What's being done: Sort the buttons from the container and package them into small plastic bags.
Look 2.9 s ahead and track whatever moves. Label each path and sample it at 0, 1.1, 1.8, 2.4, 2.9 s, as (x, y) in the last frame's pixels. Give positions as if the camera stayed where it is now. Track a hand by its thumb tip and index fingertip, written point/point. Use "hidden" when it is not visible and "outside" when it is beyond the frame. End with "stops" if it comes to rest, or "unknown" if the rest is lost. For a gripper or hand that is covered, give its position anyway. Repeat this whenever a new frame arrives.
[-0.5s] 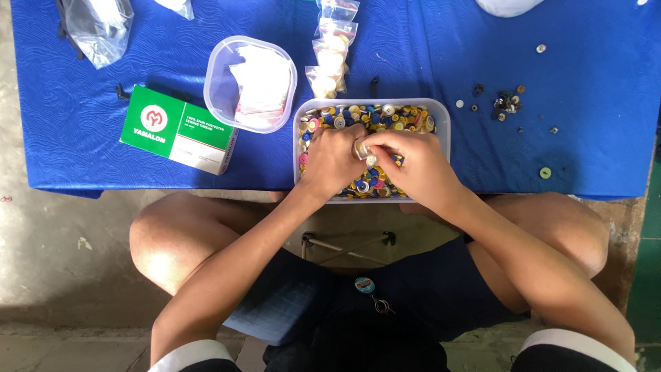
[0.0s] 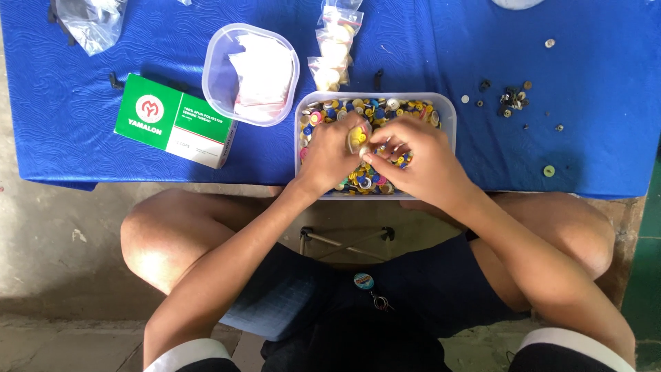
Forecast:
small clear zip bag of yellow buttons: (357, 138) (321, 119) (326, 126) (333, 127) (339, 129)
left hand: (370, 145)/(367, 137) (316, 99)/(328, 98) (341, 111)/(342, 108) (342, 116)/(348, 116) (348, 125)/(349, 127)
right hand: (369, 152)/(371, 138) (352, 162)/(349, 144) (386, 143)/(384, 145) (379, 148)/(380, 143) (378, 138)/(376, 137)

